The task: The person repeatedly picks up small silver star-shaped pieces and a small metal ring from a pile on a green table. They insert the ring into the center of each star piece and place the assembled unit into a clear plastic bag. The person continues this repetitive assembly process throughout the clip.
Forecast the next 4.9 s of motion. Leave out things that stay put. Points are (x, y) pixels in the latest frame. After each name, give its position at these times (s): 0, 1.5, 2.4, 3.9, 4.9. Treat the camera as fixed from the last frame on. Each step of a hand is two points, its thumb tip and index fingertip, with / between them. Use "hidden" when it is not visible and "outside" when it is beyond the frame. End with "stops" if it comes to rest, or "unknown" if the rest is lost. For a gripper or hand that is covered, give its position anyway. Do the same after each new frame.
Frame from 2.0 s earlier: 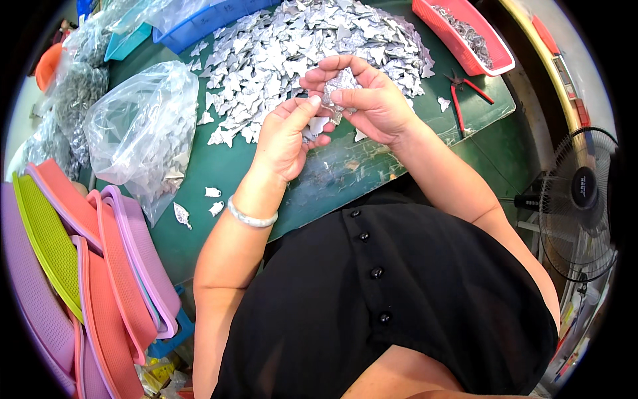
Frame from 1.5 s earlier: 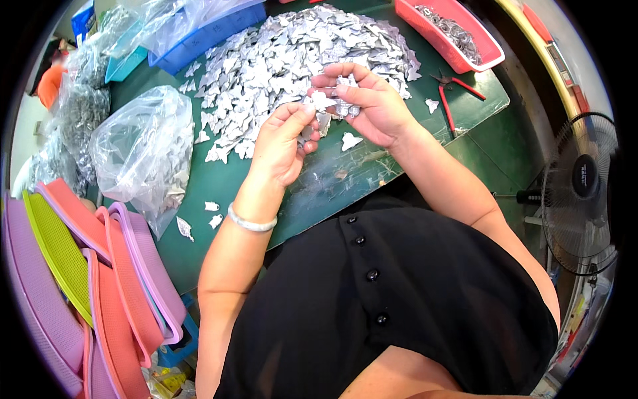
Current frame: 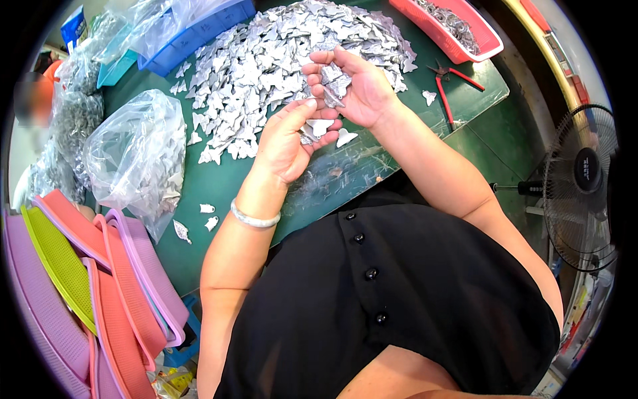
handful of silver star-shaped pieces: (335, 84) (339, 77) hidden (348, 85) hidden
small stack of silver star-shaped pieces: (316, 130) (310, 120) (306, 119) (313, 125) (311, 128)
left hand: (310, 100)/(320, 101) (295, 102)/(309, 88) (276, 93)/(309, 88) (279, 94)/(316, 90) (307, 106)/(317, 100)
right hand: (340, 50)/(315, 57) (334, 74)/(316, 59) (327, 102)/(322, 92) (368, 34)/(311, 48) (339, 81)/(328, 72)

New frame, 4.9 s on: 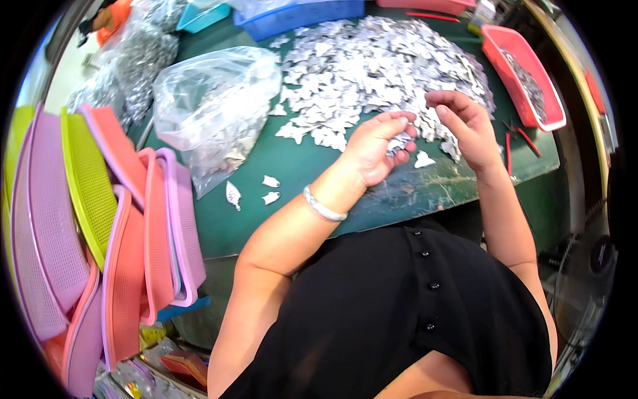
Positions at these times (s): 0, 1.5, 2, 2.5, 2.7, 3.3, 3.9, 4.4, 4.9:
clear plastic bag of silver pieces: (217, 112) (217, 112) (218, 112) (220, 117) (217, 116) (207, 117) (208, 108) (198, 99) (187, 109)
left hand: (403, 121)/(411, 118) (239, 150)/(243, 139) (238, 162)/(223, 126) (222, 147)/(196, 111) (199, 142)/(187, 108) (173, 135)/(157, 96) (173, 128)/(158, 90) (205, 122)/(181, 96) (176, 133)/(170, 127)
right hand: (437, 109)/(429, 98) (247, 101)/(246, 106) (271, 82)/(249, 83) (270, 104)/(270, 106) (276, 108)/(282, 112) (249, 112)/(234, 118) (234, 77)/(232, 80) (260, 98)/(232, 82) (219, 48)/(219, 42)

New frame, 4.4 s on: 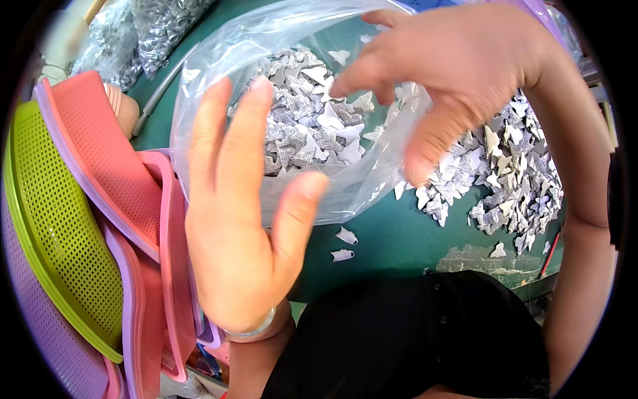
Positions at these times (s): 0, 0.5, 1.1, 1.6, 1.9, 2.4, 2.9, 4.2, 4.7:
clear plastic bag of silver pieces: (299, 115) (249, 104) (268, 91) stops
handful of silver star-shaped pieces: hidden hidden hidden hidden (504, 139) (511, 175) (496, 207) (506, 212) (502, 222)
silver star-shaped piece: hidden hidden hidden hidden hidden hidden (482, 192) (470, 207) (481, 203)
left hand: (308, 174)/(256, 92) (233, 172)/(221, 158) (372, 231)/(365, 187) (439, 259)/(441, 230) (450, 241)/(447, 214) (472, 203)/(471, 184) (476, 196)/(474, 184) (466, 196)/(479, 195) (481, 203)/(477, 198)
right hand: (427, 172)/(351, 85) (347, 10)/outside (483, 175)/(478, 119) (484, 165)/(480, 142) (501, 146)/(494, 130) (520, 176)/(516, 150) (515, 195)/(506, 176) (526, 201)/(517, 182) (515, 215)/(510, 195)

